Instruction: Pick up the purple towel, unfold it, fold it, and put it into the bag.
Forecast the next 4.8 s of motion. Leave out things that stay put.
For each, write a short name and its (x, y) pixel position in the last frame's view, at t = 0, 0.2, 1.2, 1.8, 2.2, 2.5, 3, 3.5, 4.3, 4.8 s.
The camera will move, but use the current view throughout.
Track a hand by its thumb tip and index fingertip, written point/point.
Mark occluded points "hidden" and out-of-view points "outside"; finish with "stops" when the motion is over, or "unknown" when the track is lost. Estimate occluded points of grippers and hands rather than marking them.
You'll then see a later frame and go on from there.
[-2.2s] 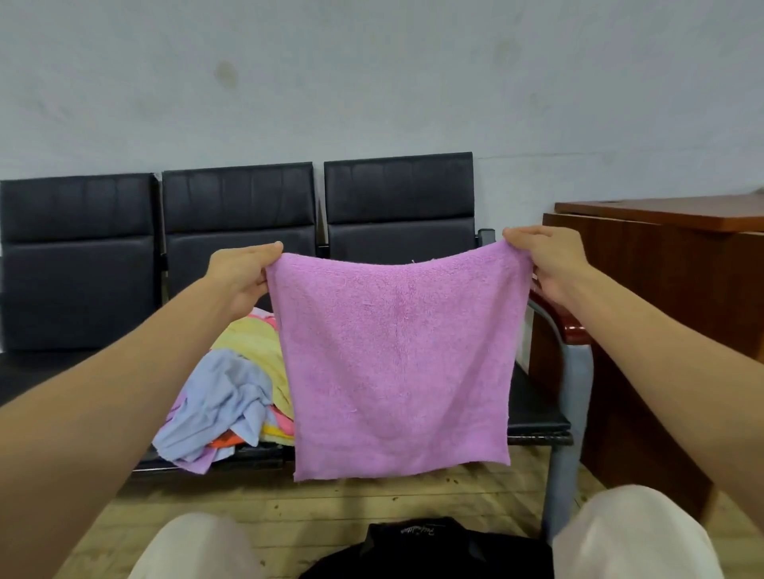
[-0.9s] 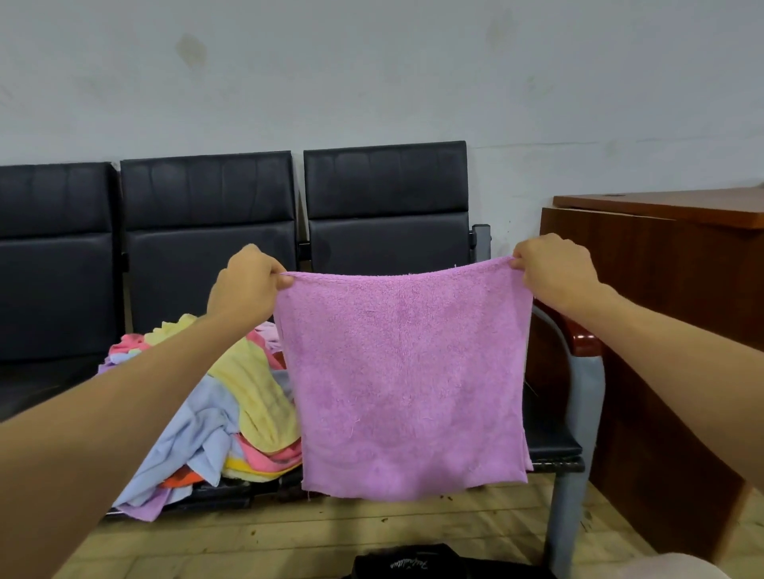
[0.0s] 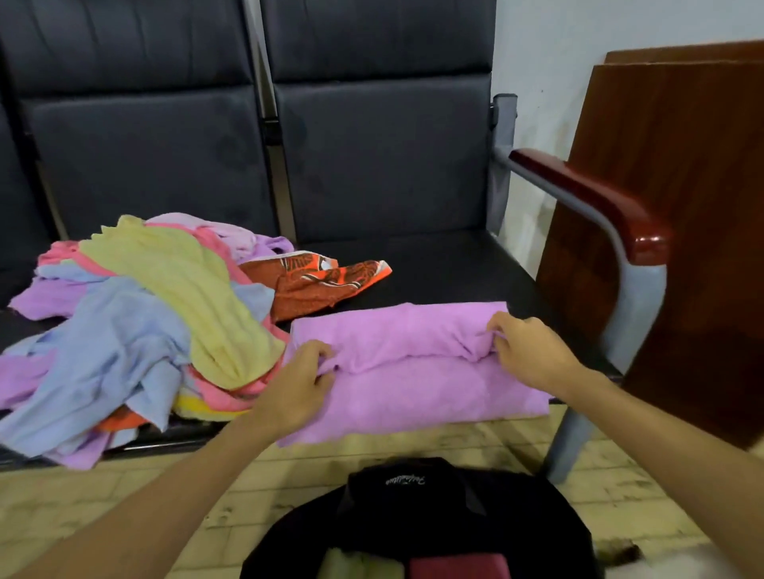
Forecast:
purple towel: (412, 368) (401, 360) (404, 368) (403, 365) (408, 364) (418, 365) (422, 366) (475, 366) (445, 368) (424, 363)
left hand: (332, 367)/(337, 360) (332, 366)/(333, 343) (304, 405)/(310, 404) (302, 369)/(271, 384) (316, 369)/(297, 367) (321, 362)/(314, 362) (316, 307)/(323, 311) (468, 276)/(469, 307) (400, 393)/(429, 385) (359, 372)/(371, 366)
right hand: (503, 336)/(493, 333) (482, 339)/(470, 328) (512, 357)/(518, 362) (505, 337)/(531, 347) (506, 340)/(515, 346) (513, 339)/(522, 341) (502, 341)/(501, 346) (516, 342)/(522, 350) (470, 312)/(480, 330) (440, 304)/(440, 292)

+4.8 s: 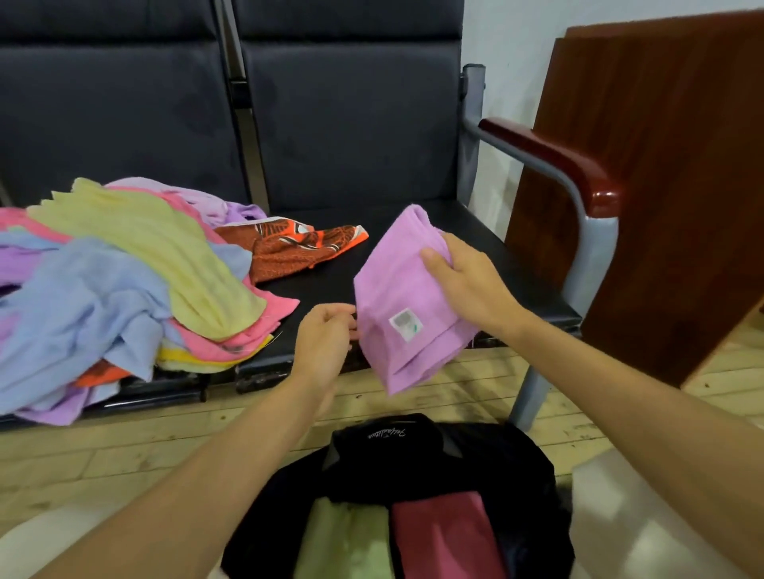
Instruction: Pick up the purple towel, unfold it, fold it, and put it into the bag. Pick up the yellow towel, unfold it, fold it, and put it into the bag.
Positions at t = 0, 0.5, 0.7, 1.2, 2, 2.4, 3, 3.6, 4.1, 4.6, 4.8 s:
purple towel: (409, 301) (435, 385) (459, 433) (456, 519) (449, 549) (443, 529) stops
yellow towel: (161, 248) (161, 248) (161, 248) (161, 248) (161, 248) (161, 248) (161, 248) (143, 228) (230, 230) (286, 286) (292, 282)
left hand: (346, 316)/(358, 309) (396, 375)/(411, 377) (414, 417)/(422, 415) (419, 504)/(413, 506) (409, 546)/(407, 544) (382, 452)/(394, 446) (116, 330)/(128, 319) (107, 321)/(129, 305) (230, 257)/(242, 261) (287, 271)/(275, 277) (310, 288)/(302, 273)
right hand: (423, 247)/(421, 239) (465, 322)/(448, 328) (486, 394)/(472, 390) (478, 492)/(471, 469) (489, 520)/(487, 503) (433, 429)/(423, 441) (226, 296)/(220, 287) (199, 296)/(201, 298) (314, 207)/(303, 212) (392, 261)/(381, 272) (391, 286)/(388, 315)

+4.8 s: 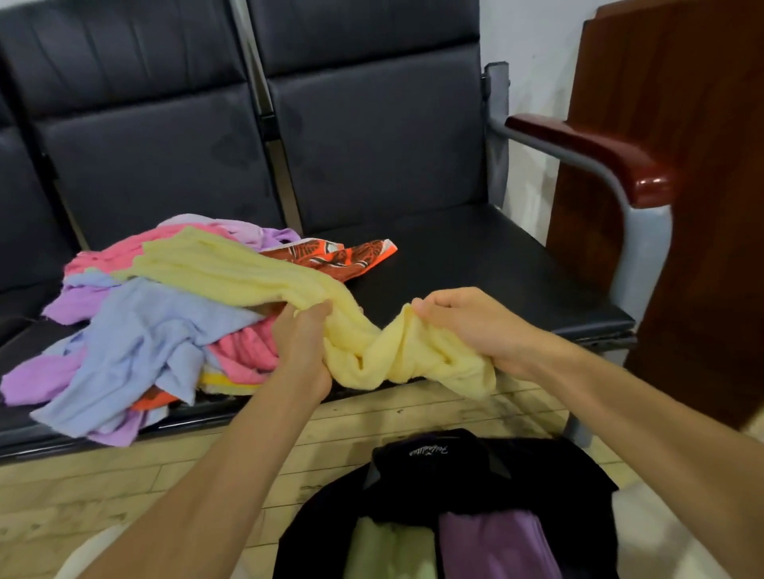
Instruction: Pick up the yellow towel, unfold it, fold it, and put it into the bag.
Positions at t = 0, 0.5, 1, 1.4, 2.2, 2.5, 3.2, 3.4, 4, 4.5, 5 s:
yellow towel: (322, 301) (315, 330) (366, 331) (365, 348) (382, 343) (396, 353) (392, 376) (393, 380) (416, 367) (405, 354) (388, 256)
left hand: (333, 308)/(327, 293) (371, 352)/(391, 363) (336, 344)/(351, 356) (343, 341)/(346, 337) (367, 337)/(386, 353) (346, 328)/(361, 325) (288, 310)/(288, 308) (280, 310)/(281, 309) (332, 350)/(344, 348) (285, 263)/(315, 252) (46, 16)/(116, 31)
right hand: (411, 300)/(410, 331) (376, 333)/(368, 357) (407, 316)/(404, 318) (363, 370)/(390, 324) (389, 299)/(370, 305) (405, 300)/(393, 311) (444, 297)/(437, 310) (463, 284)/(454, 284) (482, 259)/(474, 289) (496, 211)/(475, 203) outside

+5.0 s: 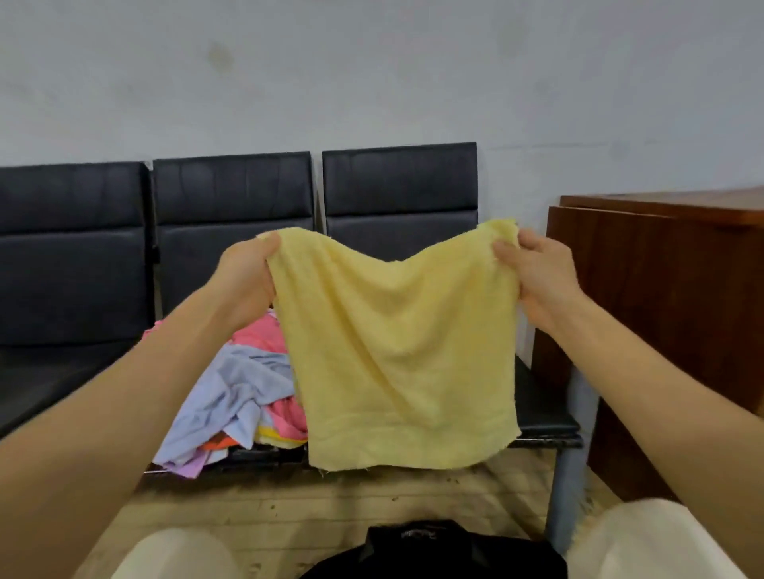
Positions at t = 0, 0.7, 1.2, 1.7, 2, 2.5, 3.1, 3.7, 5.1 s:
yellow towel: (403, 356) (422, 369) (422, 363) (416, 364) (413, 359) (413, 407) (410, 405) (418, 406) (430, 417)
left hand: (277, 240)/(296, 241) (294, 236)/(289, 235) (306, 250)/(301, 237) (294, 253)/(296, 254) (306, 267)/(307, 267) (331, 366)/(330, 369) (357, 397)/(358, 401) (332, 402)/(333, 404) (361, 414)/(360, 409)
right hand: (493, 243)/(488, 231) (550, 241)/(546, 232) (535, 262)/(538, 241) (519, 258)/(527, 253) (507, 267)/(509, 259) (495, 349)/(497, 345) (476, 389)/(472, 397) (502, 389)/(494, 382) (498, 417)/(504, 413)

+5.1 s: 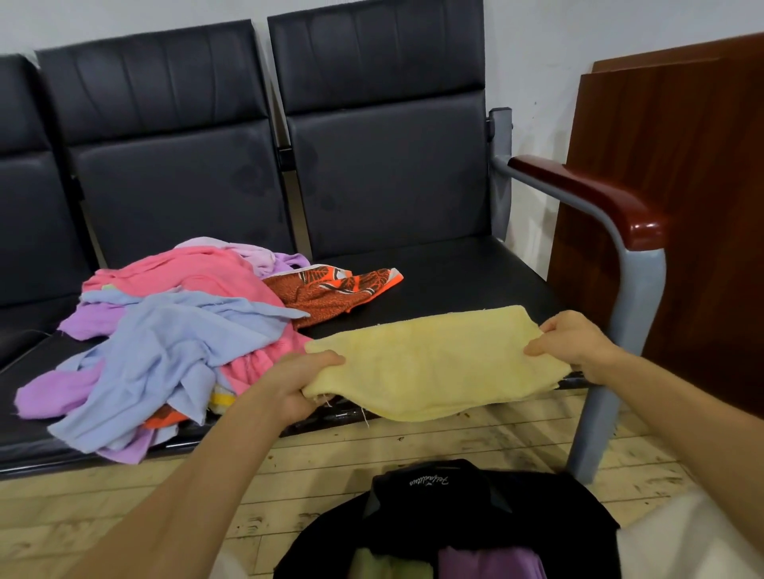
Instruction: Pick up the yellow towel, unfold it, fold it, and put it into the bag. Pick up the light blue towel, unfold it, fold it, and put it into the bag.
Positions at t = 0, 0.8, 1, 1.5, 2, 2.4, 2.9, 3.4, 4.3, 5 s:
yellow towel: (436, 362) (473, 361) (489, 356) (509, 370) (479, 377) (430, 386) (441, 431) (411, 564) outside outside
left hand: (345, 367)/(344, 360) (418, 284)/(410, 277) (476, 287)/(467, 277) (534, 318)/(543, 330) (427, 391)/(452, 369) (371, 383)/(359, 380) (397, 442)/(422, 445) (379, 544)/(377, 517) outside (358, 524)/(369, 523)
right hand: (523, 354)/(531, 348) (508, 329)/(520, 324) (528, 328)/(546, 325) (546, 322)/(535, 330) (507, 335)/(511, 334) (436, 334)/(431, 337) (460, 379)/(433, 357) (440, 510)/(436, 519) outside (393, 506)/(387, 512)

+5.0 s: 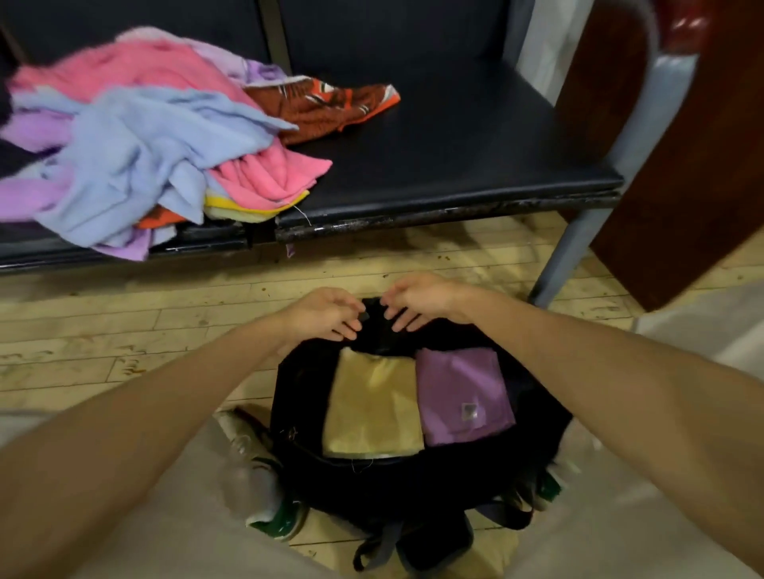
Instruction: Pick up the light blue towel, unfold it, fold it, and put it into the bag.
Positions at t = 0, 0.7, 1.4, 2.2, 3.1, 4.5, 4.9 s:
light blue towel: (146, 158) (146, 158) (174, 143) (311, 115) (407, 211) (429, 200) (414, 214)
left hand: (358, 310)/(367, 311) (153, 169)/(155, 141) (82, 141)/(102, 165) (254, 114)/(259, 76) (385, 170)/(375, 168) (385, 90)/(412, 103) (389, 119)/(392, 136)
right hand: (387, 300)/(381, 306) (259, 141)/(253, 133) (201, 163)/(198, 155) (347, 43)/(337, 42) (469, 121)/(487, 98) (496, 90)/(493, 82) (488, 128)/(490, 121)

